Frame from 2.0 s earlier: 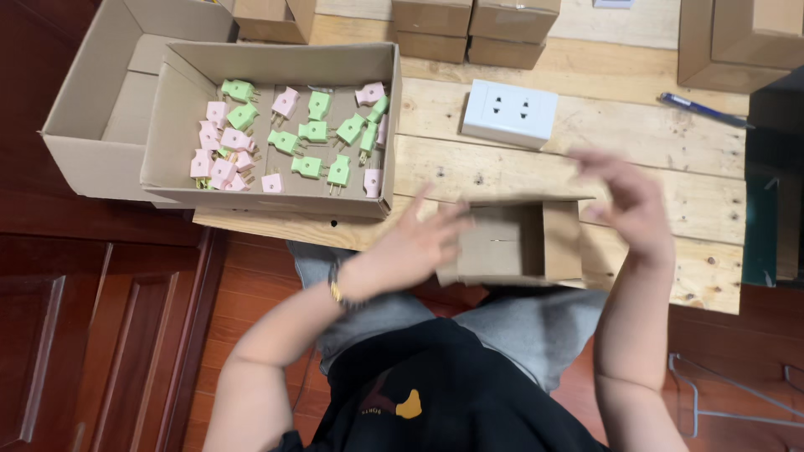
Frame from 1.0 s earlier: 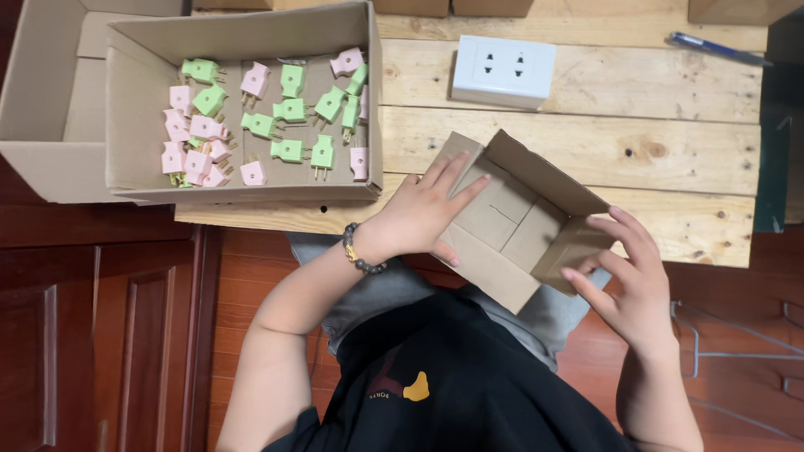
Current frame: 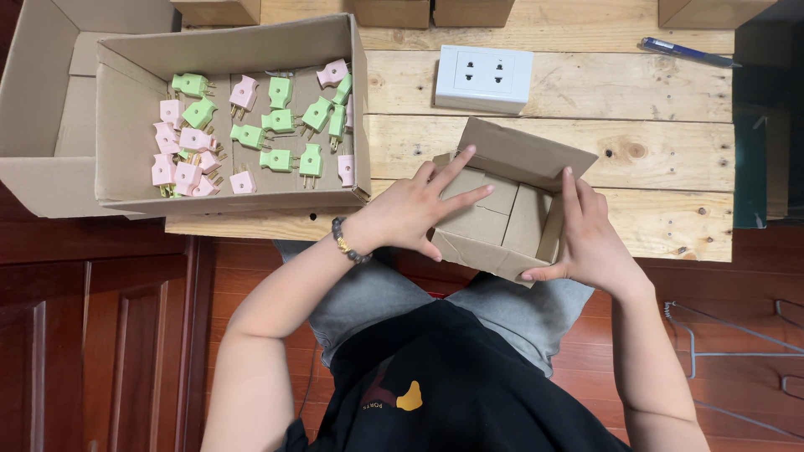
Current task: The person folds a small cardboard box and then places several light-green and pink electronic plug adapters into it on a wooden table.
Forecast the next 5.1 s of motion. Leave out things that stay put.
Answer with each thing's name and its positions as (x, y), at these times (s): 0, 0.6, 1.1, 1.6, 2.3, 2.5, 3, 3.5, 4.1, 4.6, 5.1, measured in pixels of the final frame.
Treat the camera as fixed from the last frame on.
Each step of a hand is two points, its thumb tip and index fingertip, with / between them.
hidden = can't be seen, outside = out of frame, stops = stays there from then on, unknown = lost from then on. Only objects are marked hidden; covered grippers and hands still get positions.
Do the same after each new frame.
small cardboard box: (501, 211) (504, 204) (504, 204) (534, 253) (582, 185) (570, 184) (542, 176) (531, 168) (522, 154) (528, 150) (528, 150)
white power socket box: (484, 78) (484, 78) (484, 78) (484, 78) (484, 78) (487, 81) (431, 64) (415, 48) stops
left hand: (433, 259)/(487, 187) (444, 255)/(485, 172) (455, 254)/(472, 155) (471, 310)/(470, 218) (470, 140)/(474, 83) (472, 120)/(497, 62) (411, 92)/(433, 35) (474, 115)/(468, 80) (480, 182)/(476, 146) (305, 120)/(310, 87) (320, 130)/(304, 111)
right hand: (517, 284)/(561, 171) (522, 273)/(550, 166) (526, 265)/(579, 159) (568, 320)/(677, 239) (553, 238)/(679, 234) (521, 231)/(628, 227) (501, 243)/(544, 216) (493, 234)/(541, 205) (481, 221)/(534, 185) (627, 210)/(661, 184) (612, 203)/(618, 187)

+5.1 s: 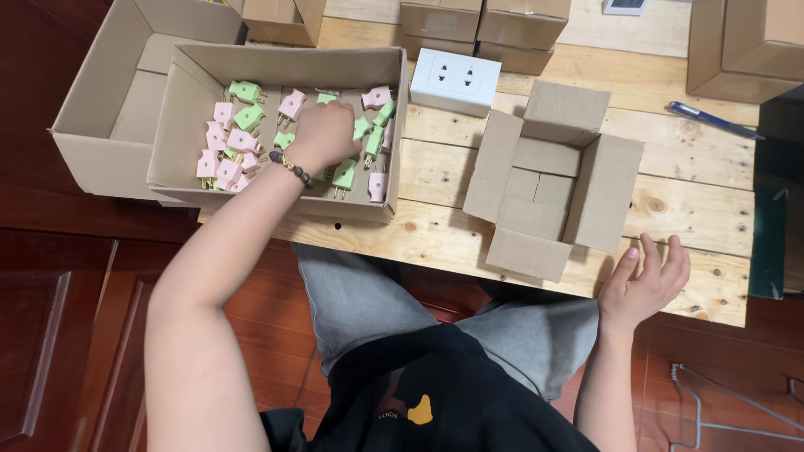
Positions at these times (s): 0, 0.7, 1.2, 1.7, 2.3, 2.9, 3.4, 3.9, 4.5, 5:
light-green plug adapter: (358, 128) (655, 180) (663, 139) (663, 137) (665, 137) (669, 130) (658, 154) (653, 134) (646, 140) (651, 120)
left hand: (359, 146)/(346, 127) (626, 205)/(662, 139) (617, 135)/(653, 88) (627, 150)/(641, 85) (631, 140)/(644, 85) (635, 125)/(659, 85) (637, 157)/(676, 111) (634, 143)/(658, 89) (642, 164)/(648, 98) (633, 126)/(658, 70)
right hand: (630, 250)/(637, 236) (665, 215)/(720, 141) (661, 171)/(708, 136) (662, 165)/(697, 118) (666, 168)/(698, 122) (670, 151)/(708, 112) (676, 135)/(658, 108) (670, 136)/(694, 96) (674, 167)/(674, 121) (642, 149)/(690, 105)

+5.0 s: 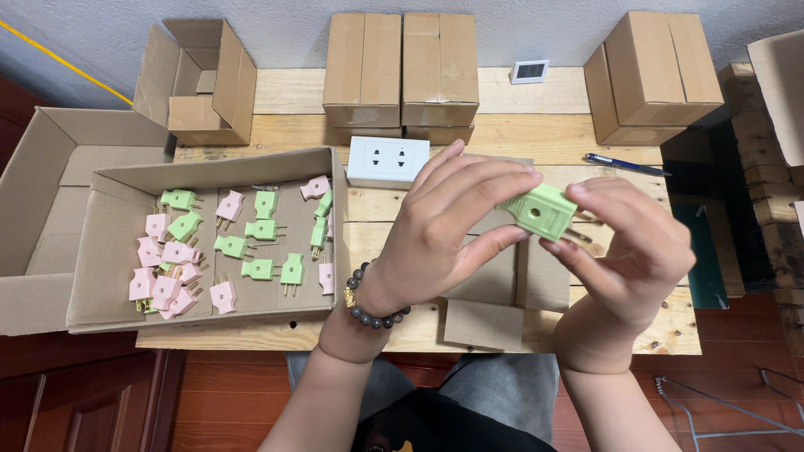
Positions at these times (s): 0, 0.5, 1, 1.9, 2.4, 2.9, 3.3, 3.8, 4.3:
light-green plug adapter: (543, 211) (545, 215) (553, 215) (550, 219) (579, 237) (571, 240) (572, 226) (561, 227) (564, 224)
left hand: (525, 226)/(530, 182) (527, 235)/(527, 187) (529, 238)/(525, 188) (532, 246)/(531, 198) (546, 253)/(554, 209) (552, 249)/(556, 207) (543, 252)/(559, 200) (527, 251)/(532, 208) (531, 230)/(548, 189)
right hand: (543, 236)/(571, 195) (554, 244)/(579, 190) (567, 247)/(587, 186) (556, 246)/(586, 195) (552, 243)/(557, 195) (557, 235)/(572, 201) (549, 253)/(588, 216) (574, 246)/(601, 199) (572, 245)/(606, 214)

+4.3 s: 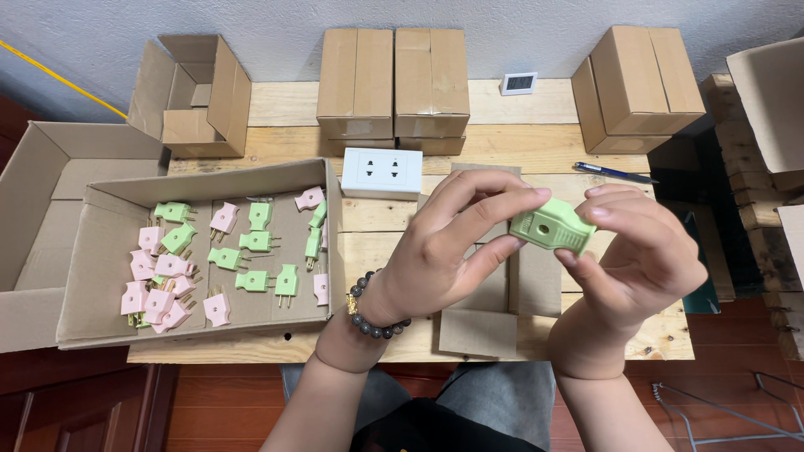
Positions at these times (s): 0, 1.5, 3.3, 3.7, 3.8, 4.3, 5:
light-green plug adapter: (551, 227) hidden hidden hidden hidden (378, 132) (367, 153)

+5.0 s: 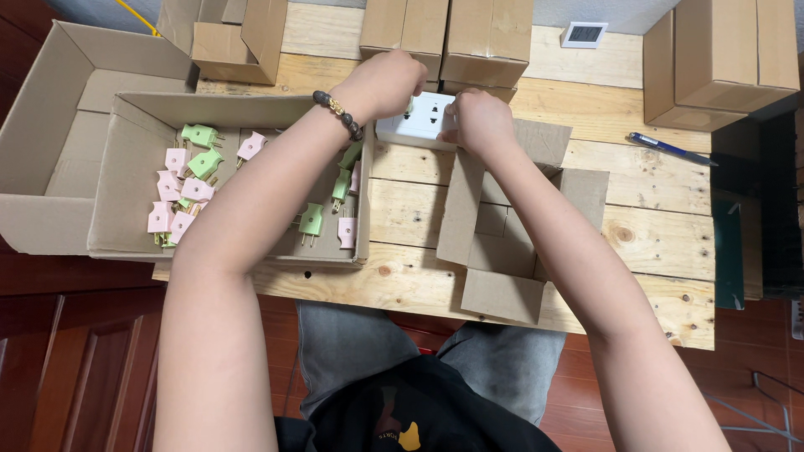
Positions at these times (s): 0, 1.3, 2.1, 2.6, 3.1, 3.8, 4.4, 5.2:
light-green plug adapter: (410, 103) (412, 112) (430, 111) (433, 111) (436, 111) (484, 106) (535, 184) (525, 194)
left hand: (391, 93)/(408, 101) (408, 126)/(400, 105) (423, 123)/(435, 108) (426, 99)/(439, 98) (421, 115)/(434, 103) (493, 136)/(485, 111) (524, 215)/(519, 197) (427, 167)/(411, 158)
right hand: (441, 144)/(451, 122) (443, 143)/(455, 119) (440, 143)/(453, 131) (441, 143)/(452, 131) (436, 142)/(454, 125) (457, 138)/(471, 130) (578, 196)/(564, 154) (638, 188)/(600, 156)

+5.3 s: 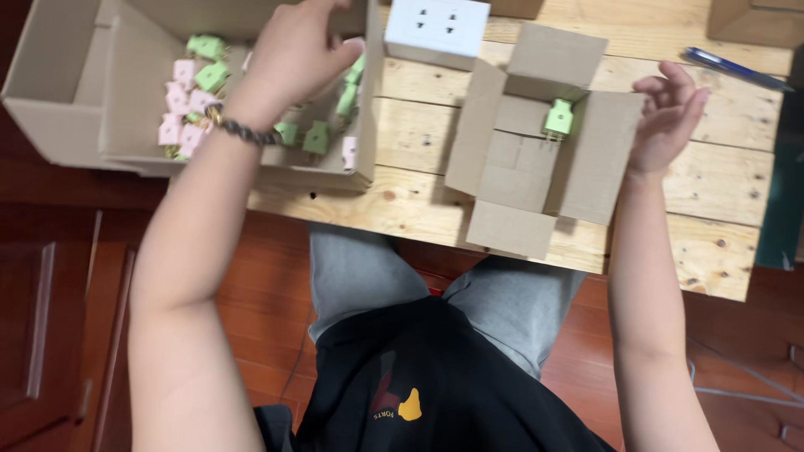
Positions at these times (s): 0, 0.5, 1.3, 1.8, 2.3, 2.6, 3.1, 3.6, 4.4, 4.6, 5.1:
light-green plug adapter: (347, 100) (331, 107) (533, 146) (592, 133) (610, 95) (621, 114) (609, 128) (609, 114) (601, 129) (605, 121) (615, 125)
left hand: (367, 59)/(354, 27) (361, 118)/(337, 107) (507, 164)/(521, 111) (573, 125)/(590, 95) (569, 127)/(594, 48) (561, 119)/(603, 64) (570, 161)/(581, 65) (572, 105)/(603, 50) (571, 127)/(599, 65) (570, 115)/(601, 53) (571, 146)/(596, 56)
right hand: (695, 99)/(654, 71) (666, 87)/(621, 80) outside/(798, 23) (594, 157)/(617, 116) (612, 121)/(637, 74) (624, 117)/(660, 76) (600, 172)/(643, 119) (607, 150)/(658, 112) (594, 170)/(648, 137) (599, 169)/(656, 129) (608, 166)/(663, 107)

